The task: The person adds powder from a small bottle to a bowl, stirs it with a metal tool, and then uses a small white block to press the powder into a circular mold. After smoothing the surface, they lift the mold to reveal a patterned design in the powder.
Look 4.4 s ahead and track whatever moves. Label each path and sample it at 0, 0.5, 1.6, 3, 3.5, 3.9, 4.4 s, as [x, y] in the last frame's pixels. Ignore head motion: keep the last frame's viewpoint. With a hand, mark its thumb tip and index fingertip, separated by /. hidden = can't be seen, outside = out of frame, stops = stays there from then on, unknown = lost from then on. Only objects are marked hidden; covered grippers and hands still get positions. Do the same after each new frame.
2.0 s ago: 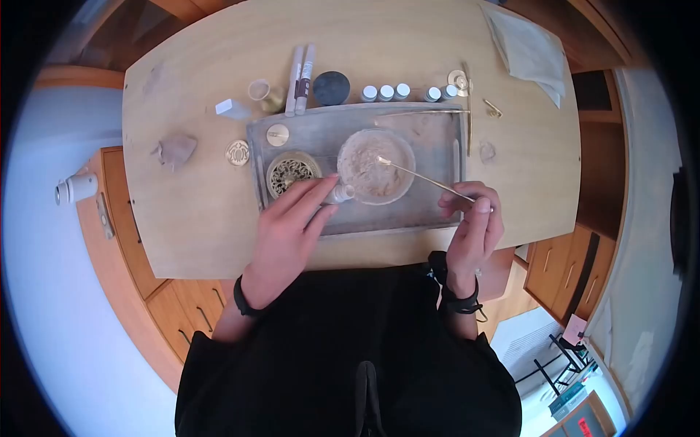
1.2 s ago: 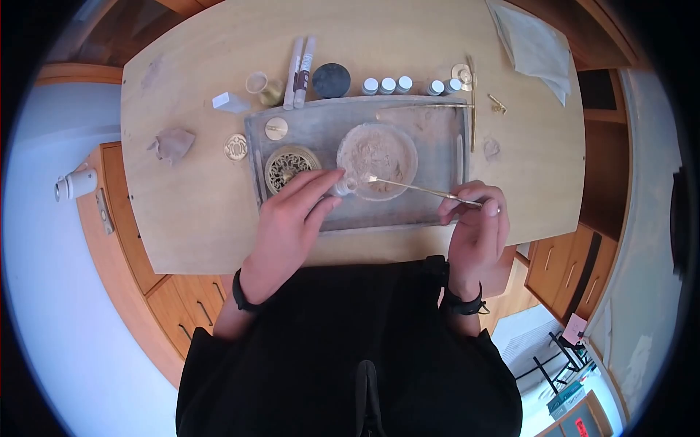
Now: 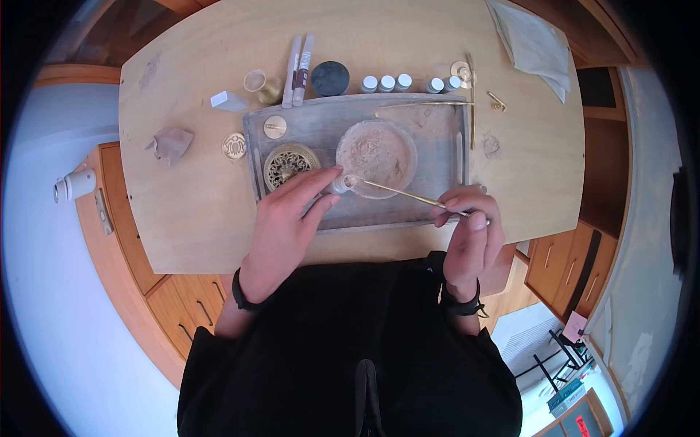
long brass spoon: [418, 198] [436, 182] [429, 210] [439, 193] [419, 216] [434, 189] [427, 203]
right hand: [484, 211]/[453, 201] [479, 188]/[457, 183] [482, 240]/[458, 221] [495, 201]/[467, 194] [469, 239]/[444, 223] [470, 190]/[447, 186] [486, 214]/[458, 206]

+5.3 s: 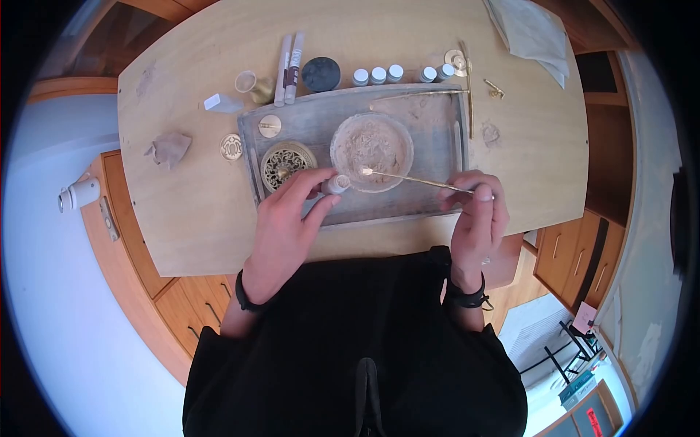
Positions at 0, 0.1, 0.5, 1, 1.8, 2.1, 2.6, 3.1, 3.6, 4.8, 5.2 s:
long brass spoon: [428, 182] [429, 188] [416, 210] [442, 181] [480, 175] [469, 170] [470, 152] stops
small glass bottle: [336, 185] [336, 184] [336, 186] [324, 188] [331, 200] [329, 197] [333, 200] [337, 203] [343, 211] [352, 244] [347, 251]
silver bottle cap: [480, 180] [480, 180] [480, 180] hidden hidden hidden hidden [487, 181] [400, 211] [362, 250] hidden
left hand: [335, 200]/[331, 173] [334, 200]/[330, 173] [335, 202]/[331, 175] [328, 200]/[320, 176] [329, 215]/[326, 189] [332, 215]/[327, 187] unknown
right hand: [485, 186]/[458, 182] [492, 195]/[464, 190] [478, 234]/[450, 217] [502, 204]/[478, 191] [533, 200]/[511, 188] [516, 176]/[493, 172] [501, 148]/[483, 144] [479, 186]/[487, 174] [400, 219]/[404, 200] [372, 256]/[357, 241] [366, 277]/[352, 264]

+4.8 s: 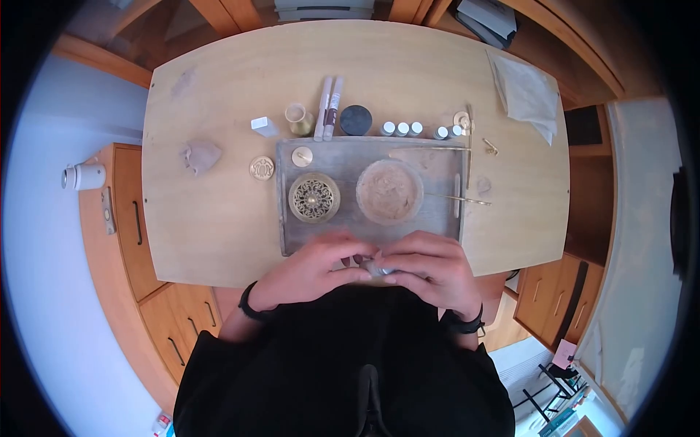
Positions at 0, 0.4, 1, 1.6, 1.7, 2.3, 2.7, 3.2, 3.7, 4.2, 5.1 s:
small glass bottle: [370, 265] [364, 272] [346, 264] [355, 257] [358, 257] [364, 262] [367, 266] [368, 266] [367, 255] [456, 117] [429, 132]
silver bottle cap: [384, 268] hidden hidden [377, 260] [378, 259] [381, 263] [385, 266] [385, 266] [383, 254] [472, 123] [431, 128]
left hand: [367, 276]/[373, 256] [362, 287]/[371, 267] [356, 278]/[363, 259] [356, 270]/[360, 247] [358, 270]/[363, 248] [363, 274]/[369, 252] [364, 277]/[369, 254] [364, 278]/[371, 251] [364, 268]/[371, 233] [335, 260]/[335, 222] [321, 254]/[324, 219]
right hand: [388, 275]/[380, 260] [385, 291]/[377, 277] [376, 290]/[373, 279] [364, 271]/[380, 256] [364, 269]/[384, 257] [363, 269]/[390, 258] [367, 275]/[392, 261] [373, 271]/[395, 263] [374, 252]/[393, 251] [466, 127]/[473, 115] [430, 138]/[433, 126]

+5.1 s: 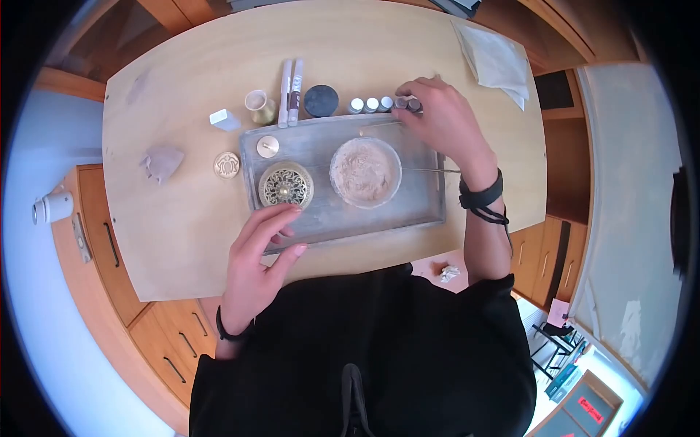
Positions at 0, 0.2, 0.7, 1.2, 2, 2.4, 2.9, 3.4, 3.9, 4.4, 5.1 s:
long brass spoon: [435, 170] [435, 170] [435, 170] [435, 170] [435, 170] [435, 170] [435, 170] [435, 170] [435, 170] [459, 167] [413, 169]
small glass bottle: [385, 106] [385, 106] [420, 114] [339, 242] [351, 241] [354, 256] [339, 288] [320, 243] [336, 210] [334, 195] [340, 198]
silver bottle cap: [386, 102] [386, 102] [426, 113] [353, 241] [371, 259] [378, 270] [443, 260] [463, 203] hidden hidden hidden
left hand: [301, 248]/[299, 211] [298, 247]/[299, 211] [305, 247]/[300, 209] [337, 255]/[336, 231] [352, 264]/[347, 236] [359, 276]/[354, 247] [342, 308]/[339, 282] [328, 265]/[319, 237] [339, 225]/[329, 203] [332, 213]/[331, 185] [335, 214]/[333, 187]
right hand: [402, 111]/[404, 100] [391, 109]/[391, 95] [419, 126]/[425, 111] [350, 257]/[352, 234] [367, 268]/[353, 248] [379, 281]/[364, 266] [443, 261]/[444, 255] [466, 209]/[471, 204] [461, 174]/[465, 166] [465, 166]/[460, 164] [443, 161]/[425, 164]

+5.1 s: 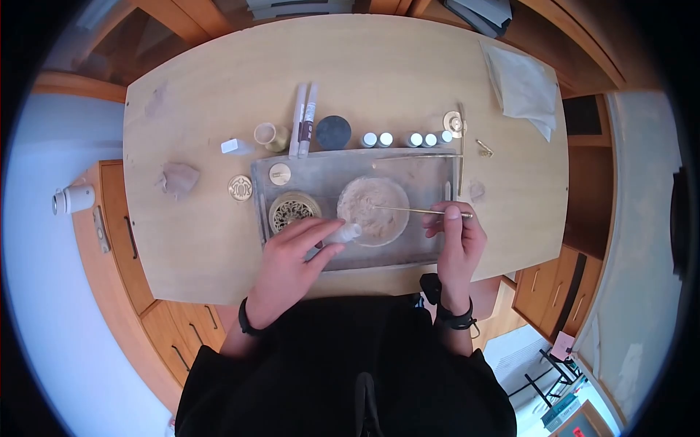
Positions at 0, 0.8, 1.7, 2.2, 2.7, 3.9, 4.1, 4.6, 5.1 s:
long brass spoon: [421, 211] [418, 240] [430, 224] [421, 243] [427, 225] [422, 227] [430, 237] [421, 228] [433, 234]
right hand: [453, 207]/[435, 207] [460, 243]/[440, 241] [469, 220]/[449, 221] [467, 251]/[447, 247] [468, 224]/[449, 223] [457, 226]/[440, 223] [473, 238]/[454, 234] [459, 242]/[442, 234] [476, 232]/[455, 232]

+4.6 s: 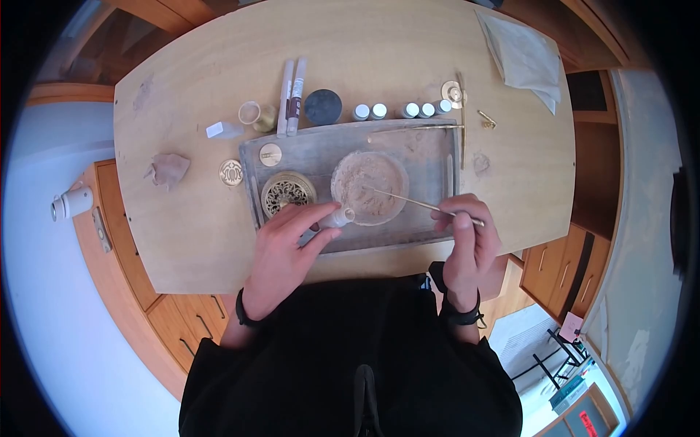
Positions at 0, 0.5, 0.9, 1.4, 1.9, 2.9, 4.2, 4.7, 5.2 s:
long brass spoon: [422, 204] [436, 210] [412, 227] [414, 200] [416, 224] [425, 217] [421, 220] [423, 214] [428, 208]
right hand: [463, 218]/[445, 210] [482, 207]/[460, 207] [455, 241]/[437, 228] [449, 199]/[433, 197] [460, 225]/[440, 223] [473, 218]/[452, 215] [472, 221]/[450, 216] [459, 227]/[441, 221] [472, 205]/[450, 205]

